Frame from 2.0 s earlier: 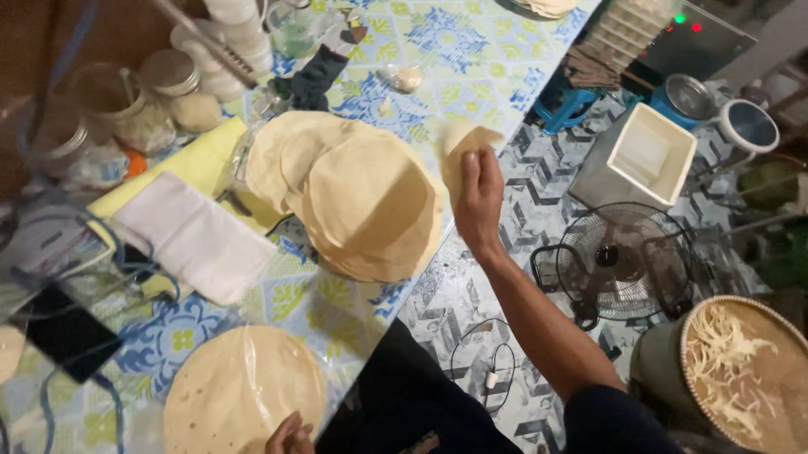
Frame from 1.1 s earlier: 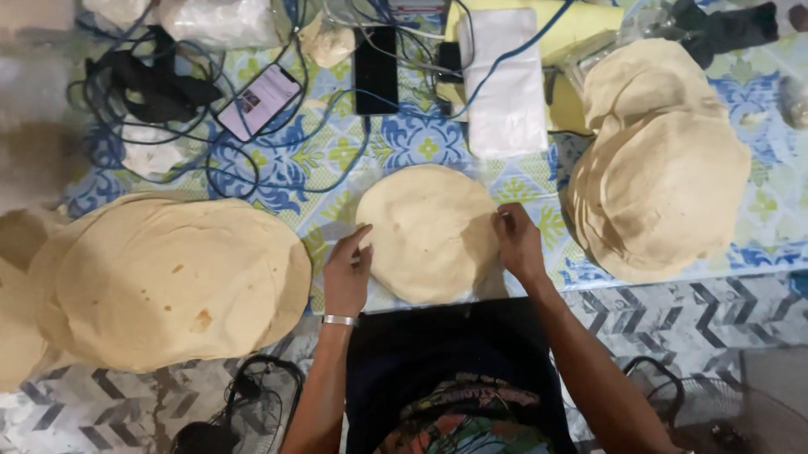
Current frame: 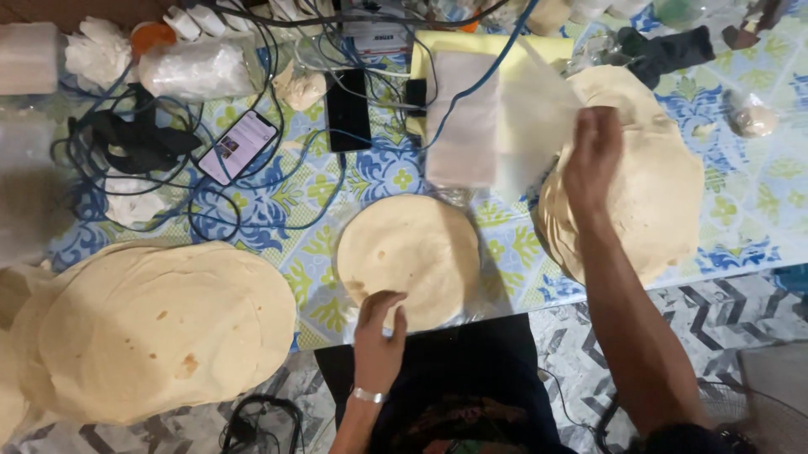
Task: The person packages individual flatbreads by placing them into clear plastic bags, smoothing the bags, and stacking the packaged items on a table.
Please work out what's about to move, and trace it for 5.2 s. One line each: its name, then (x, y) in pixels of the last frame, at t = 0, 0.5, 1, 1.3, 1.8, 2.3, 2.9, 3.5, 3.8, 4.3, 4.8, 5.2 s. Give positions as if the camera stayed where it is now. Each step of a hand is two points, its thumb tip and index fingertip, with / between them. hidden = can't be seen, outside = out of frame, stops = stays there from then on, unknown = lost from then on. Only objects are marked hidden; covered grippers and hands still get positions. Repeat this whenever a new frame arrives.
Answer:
round flatbread: (641, 195) (641, 195) (641, 195) (641, 195) (641, 195) (641, 195) (641, 195) (641, 195) (641, 195) (646, 202) (793, 238) (522, 314)
clear plastic bag: (537, 113) (515, 236) (460, 319) (452, 336) (430, 320) (414, 287) (407, 294) (411, 266) stops
clear plastic bag: hidden hidden (617, 256) (628, 369) (516, 346) (520, 318) (509, 319) (507, 290) (562, 298) (607, 308) (717, 238) (597, 347)
left hand: (403, 310)/(403, 297) (481, 287)/(485, 282) (372, 303)/(376, 297) (390, 283)/(400, 277) (364, 275)/(370, 267) (357, 287)/(360, 265) (348, 251)/(343, 239) (346, 227)/(330, 212) (325, 298)/(310, 282) (397, 325)/(396, 312) (438, 327)/(439, 316) (452, 322)/(448, 298)
right hand: (582, 119)/(576, 127) (507, 292)/(509, 288) (699, 238)/(687, 231) (596, 310)/(592, 261) (466, 291)/(464, 294) (467, 263)/(465, 270) (465, 232)/(464, 237) (456, 200)/(462, 199) (540, 218)/(563, 203) (600, 232)/(605, 227) (755, 238)/(746, 228) (597, 269)/(582, 254)

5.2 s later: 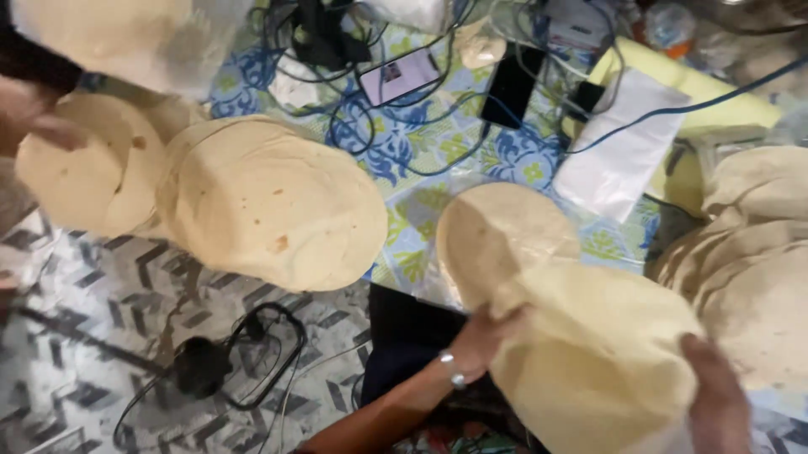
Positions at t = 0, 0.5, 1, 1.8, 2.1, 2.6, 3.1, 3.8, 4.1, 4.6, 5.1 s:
round flatbread: (596, 353) (502, 269) (498, 259) stops
round flatbread: (764, 315) (764, 315) (764, 315) (764, 315) (764, 315) (764, 315) (764, 315) (764, 315) (789, 308) outside (638, 375)
clear plastic bag: (656, 422) (546, 352) (561, 360) (506, 329) (494, 333) (490, 284) (491, 260) (503, 263) stops
left hand: (516, 326)/(518, 303) (456, 249)/(444, 232) (449, 235)/(441, 220) (486, 283)/(486, 263) (455, 275)/(465, 244) (453, 221)/(452, 193) (457, 187)/(453, 160) (494, 269)/(493, 224) (460, 253)/(445, 216) (476, 280)/(472, 258) (558, 324)/(535, 294)
right hand: (700, 350)/(686, 328) (579, 273)/(575, 274) (578, 267)/(583, 265) (583, 283)/(575, 276) (565, 275)/(565, 265) (575, 238)/(574, 238) (575, 222)/(579, 225) (566, 278)/(598, 246) (691, 313)/(761, 310) outside (730, 363)/(697, 341)

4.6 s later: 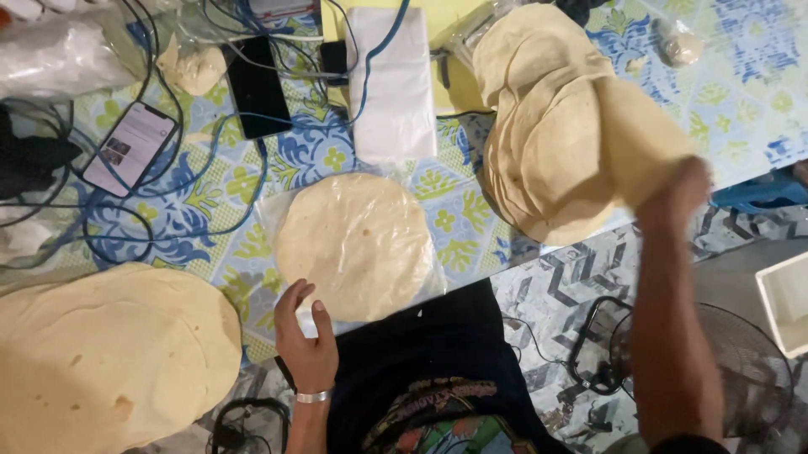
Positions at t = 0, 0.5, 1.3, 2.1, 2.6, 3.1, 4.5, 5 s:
round flatbread: (641, 145) (481, 292) (336, 246) (346, 245) stops
clear plastic bag: (391, 84) (391, 84) (391, 84) (416, 79) (402, 206) (383, 313) (343, 255) (337, 257)
left hand: (317, 303)/(300, 284) (415, 282)/(393, 259) (284, 285)/(261, 267) (358, 284)/(343, 262) (431, 250)/(425, 248) (294, 284)/(297, 279) (263, 235)/(240, 223) (271, 246)/(238, 228)
right hand: (691, 162)/(681, 150) (536, 229)/(513, 220) (396, 199)/(405, 187) (468, 91)/(469, 100) (439, 251)/(440, 237) unknown

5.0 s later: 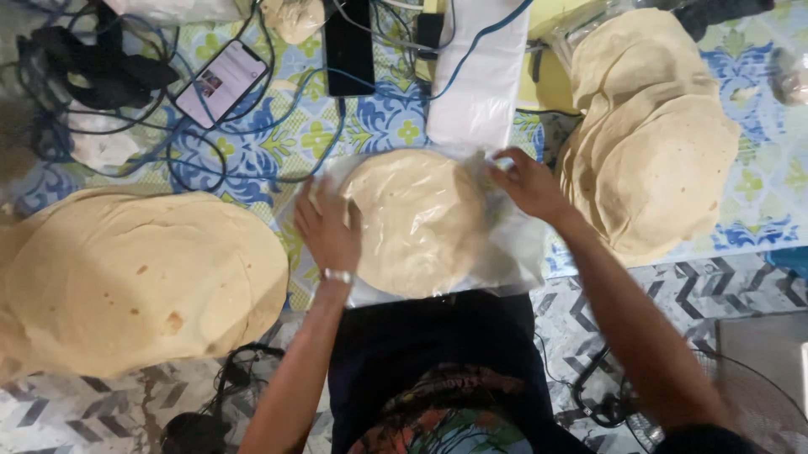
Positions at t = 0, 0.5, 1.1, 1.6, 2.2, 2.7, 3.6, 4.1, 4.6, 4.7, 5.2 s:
round flatbread: (667, 168) (689, 179) (750, 198) (612, 232) (425, 278) (411, 226) stops
clear plastic bag: (515, 246) (605, 277) (668, 267) (593, 295) (477, 338) (467, 289) (484, 326) (427, 262) (416, 234) (413, 232) (408, 230)
left hand: (349, 201)/(327, 176) (481, 282)/(475, 232) (490, 309)/(481, 269) (521, 313)/(521, 298) (370, 282)/(372, 279) (350, 261)/(336, 245) (443, 320)/(437, 302) (356, 232)/(357, 228) (337, 188)/(333, 179) (333, 186)/(325, 173) (344, 202)/(322, 176)
right hand: (491, 173)/(498, 161) (613, 211)/(643, 204) (792, 224)/(781, 227) unknown

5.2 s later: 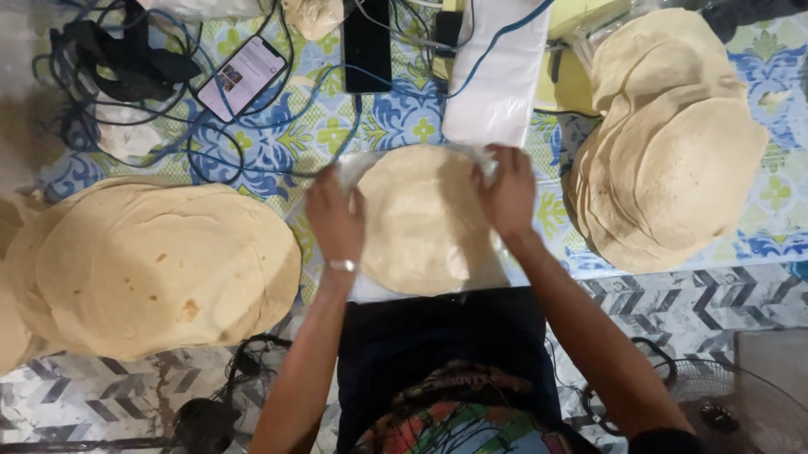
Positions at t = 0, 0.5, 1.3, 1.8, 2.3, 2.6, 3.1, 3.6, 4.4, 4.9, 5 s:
round flatbread with brown spots: (701, 170) (701, 170) (723, 183) outside (487, 257) (452, 221) (449, 225) (423, 223) (428, 218) stops
clear plastic bag: (423, 223) (435, 220) (448, 224) (448, 224) (448, 224) (448, 224) hidden hidden hidden hidden hidden
clear plastic bag: hidden (502, 70) (502, 70) (502, 70) (502, 70) (502, 70) (502, 70) (502, 70) (506, 66) (584, 88) (580, 115)
left hand: (360, 192)/(339, 165) (436, 241)/(408, 193) (485, 318)/(478, 280) (488, 317)/(483, 286) (416, 261)/(419, 239) (409, 275)/(398, 258) (392, 253)/(391, 253) (358, 258)/(343, 246) (395, 248)/(374, 221) (410, 225)/(409, 208) (490, 219)/(486, 194)
right hand: (468, 175)/(479, 157) (536, 195)/(568, 161) (701, 202)/(708, 204) outside (545, 242)/(519, 232) (500, 225)/(494, 208) (499, 222)/(489, 200) (482, 240)/(493, 230) (498, 118)/(514, 108) (621, 122)/(616, 123) (587, 175)/(586, 174)

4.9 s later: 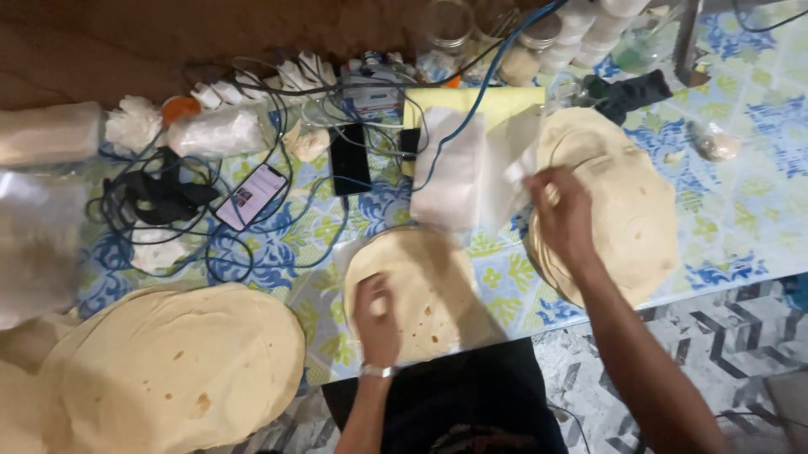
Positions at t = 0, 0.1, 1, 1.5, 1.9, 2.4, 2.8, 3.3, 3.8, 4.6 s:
round flatbread: (621, 221) (621, 221) (621, 221) (621, 221) (621, 221) (621, 221) (621, 221) (633, 211) (630, 210) (790, 233)
clear plastic bag: (511, 164) (512, 183) (453, 385) (423, 317) (413, 303) (412, 294) stops
clear plastic bag: hidden hidden (647, 383) (527, 352) (503, 309) (499, 301) (554, 317) (599, 324) (610, 322) (743, 289)
left hand: (389, 288)/(387, 274) (451, 270)/(445, 251) (373, 325)/(377, 325) (357, 278)/(358, 271) (342, 264)/(331, 255) (340, 256)/(323, 247) (364, 289)/(344, 268) (431, 346)/(419, 325) (428, 355)/(415, 331) (447, 356)/(445, 341)
right hand: (531, 181)/(529, 182) (515, 222)/(515, 222) (633, 300)/(645, 280) (463, 274)/(466, 279) (453, 242)/(460, 243) (445, 226)/(449, 223) (515, 274)/(526, 262) (584, 249)/(600, 242) (616, 236)/(615, 231) (783, 282)/(774, 292)

